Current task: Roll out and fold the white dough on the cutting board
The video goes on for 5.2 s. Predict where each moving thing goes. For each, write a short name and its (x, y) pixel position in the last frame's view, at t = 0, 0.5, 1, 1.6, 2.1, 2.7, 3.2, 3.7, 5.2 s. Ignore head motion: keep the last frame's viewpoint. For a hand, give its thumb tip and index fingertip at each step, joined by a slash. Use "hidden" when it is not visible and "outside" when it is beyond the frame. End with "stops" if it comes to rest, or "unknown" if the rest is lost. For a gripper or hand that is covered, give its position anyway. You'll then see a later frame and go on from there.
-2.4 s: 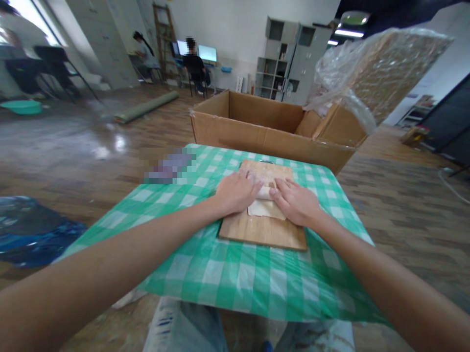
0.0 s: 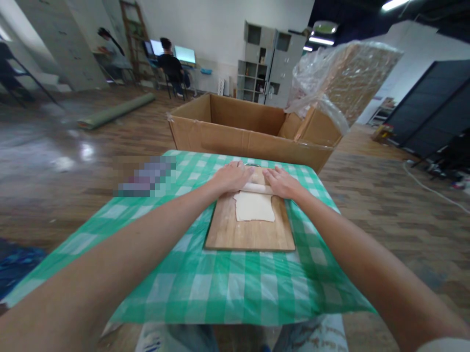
wooden rolling pin: (256, 188) (256, 200) (254, 212) (250, 189) (254, 199) (251, 218) (253, 204) (253, 219) (257, 247)
left hand: (252, 174)/(250, 171) (250, 207)/(243, 190) (250, 228)/(239, 199) (246, 175)/(237, 167) (249, 196)/(240, 185) (245, 248)/(236, 206) (250, 226)/(242, 195) (243, 267)/(242, 215) (250, 211)/(243, 196)
right hand: (266, 180)/(262, 177) (264, 213)/(267, 191) (268, 237)/(267, 203) (260, 184)/(254, 180) (263, 203)/(266, 189) (263, 261)/(268, 214) (264, 218)/(264, 196) (267, 261)/(269, 216) (294, 254)/(288, 252)

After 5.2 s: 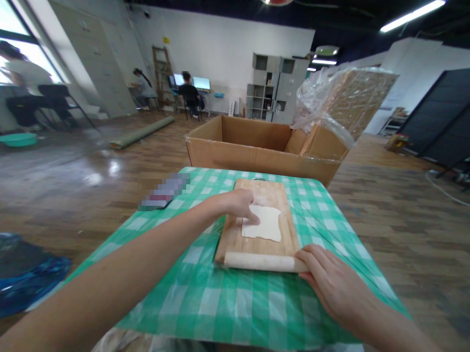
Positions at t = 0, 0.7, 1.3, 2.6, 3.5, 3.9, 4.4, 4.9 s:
wooden rolling pin: (266, 262) (287, 176) (283, 193) (284, 189) (284, 191) (284, 190) (283, 191) (295, 191)
white dough sheet: (261, 223) (262, 212) (265, 226) (267, 239) (266, 239) (269, 240) (270, 237) (268, 229)
left hand: (258, 224)/(252, 210) (263, 198)/(261, 197) (269, 210)/(263, 218) (271, 216)/(272, 220) (272, 213)/(272, 221) (272, 216)/(273, 218) (271, 220)/(272, 208) (269, 215)/(270, 213)
right hand: (303, 271)/(297, 268) (277, 200)/(282, 198) (275, 214)/(279, 220) (275, 213)/(280, 221) (275, 213)/(284, 226) (275, 215)/(281, 220) (275, 216)/(278, 220) (280, 207)/(280, 214)

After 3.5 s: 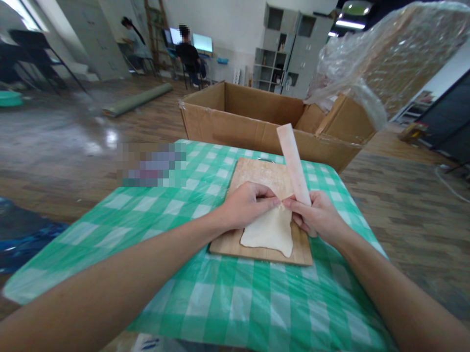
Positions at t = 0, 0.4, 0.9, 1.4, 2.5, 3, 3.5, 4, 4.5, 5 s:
wooden rolling pin: (297, 176) (296, 174) (295, 176) (311, 176) (298, 179) (319, 172) (319, 169) (294, 179) (289, 182) (292, 183)
white dough sheet: (269, 230) (274, 231) (274, 228) (273, 219) (271, 212) (272, 205) (274, 215) (275, 235) stops
left hand: (280, 202)/(278, 209) (279, 205)/(279, 207) (278, 210)/(280, 195) (276, 203)/(277, 200) (276, 189)/(273, 194) (271, 183)/(268, 187) (280, 197)/(279, 194) (284, 206)/(283, 211) (285, 208)/(288, 211) (285, 204)/(286, 207)
right hand: (283, 202)/(292, 217) (283, 203)/(288, 209) (283, 204)/(286, 208) (291, 195)/(288, 202) (283, 204)/(287, 207) (290, 198)/(297, 205) (292, 194)/(295, 197) (281, 205)/(284, 205) (283, 207)/(281, 206) (284, 208)/(283, 211)

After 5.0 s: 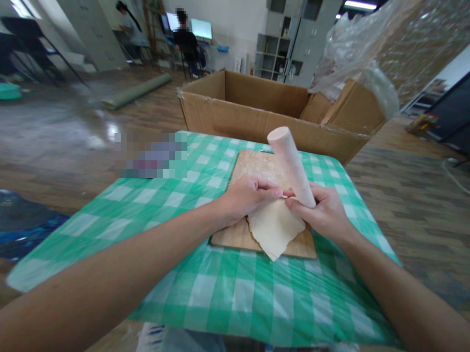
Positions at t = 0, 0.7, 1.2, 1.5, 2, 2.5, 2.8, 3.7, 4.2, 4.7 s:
wooden rolling pin: (296, 175) (296, 171) (293, 172) (301, 169) (305, 170) (321, 163) (310, 166) (317, 169) (313, 171) (310, 173)
white dough sheet: (276, 227) (278, 224) (277, 225) (278, 224) (277, 215) (273, 203) (272, 219) (281, 203) stops
left hand: (288, 197)/(289, 200) (286, 194)/(283, 196) (284, 196)/(284, 198) (287, 196)/(285, 196) (283, 190)/(282, 192) (273, 181)/(271, 182) (285, 196)/(282, 201) (274, 191)/(279, 192) (272, 194)/(271, 186) (263, 174)/(267, 182)
right hand: (288, 201)/(286, 203) (284, 199)/(286, 203) (284, 200)/(287, 207) (286, 196)/(290, 204) (288, 196)/(294, 206) (292, 189)/(299, 191) (288, 194)/(288, 195) (293, 186)/(301, 190) (291, 189)/(302, 197) (291, 191)/(303, 199)

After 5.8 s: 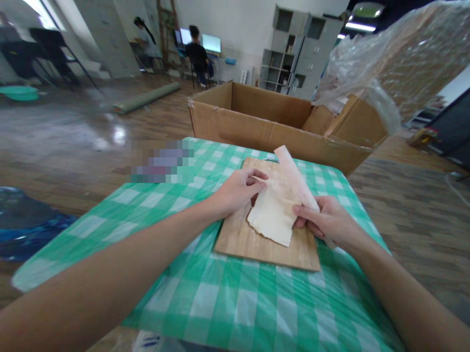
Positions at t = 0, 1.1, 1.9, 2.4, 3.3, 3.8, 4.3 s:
wooden rolling pin: (301, 191) (253, 221) (256, 216) (257, 221) (254, 217) (254, 206) (253, 218)
white dough sheet: (275, 212) (266, 207) (269, 210) (269, 213) (268, 210) (272, 212) (268, 211)
left hand: (268, 189)/(268, 182) (250, 163)/(253, 172) (249, 201)/(240, 204) (238, 211)/(229, 215) (242, 204)/(236, 211) (235, 194)/(231, 197) (240, 207)/(235, 209)
right hand: (292, 206)/(301, 220) (274, 230)/(268, 214) (275, 220)/(274, 210) (279, 204)/(287, 215) (269, 200)/(275, 183) (266, 185)/(269, 167) (270, 207)/(274, 180)

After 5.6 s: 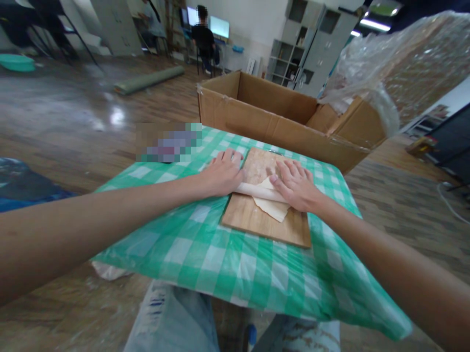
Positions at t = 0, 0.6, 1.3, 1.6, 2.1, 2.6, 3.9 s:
wooden rolling pin: (259, 192) (256, 201) (260, 187) (258, 193) (256, 197) (260, 187) (256, 200)
left hand: (245, 170)/(243, 162) (246, 187)/(241, 174) (244, 161)/(239, 153) (245, 172)/(242, 160) (246, 184)/(247, 175) (248, 161)/(245, 153) (246, 161)/(245, 151)
right hand: (272, 178)/(277, 163) (272, 200)/(277, 177) (273, 168)/(278, 156) (269, 186)/(277, 166) (269, 198)/(278, 175) (273, 167)/(277, 156) (271, 211)/(270, 196)

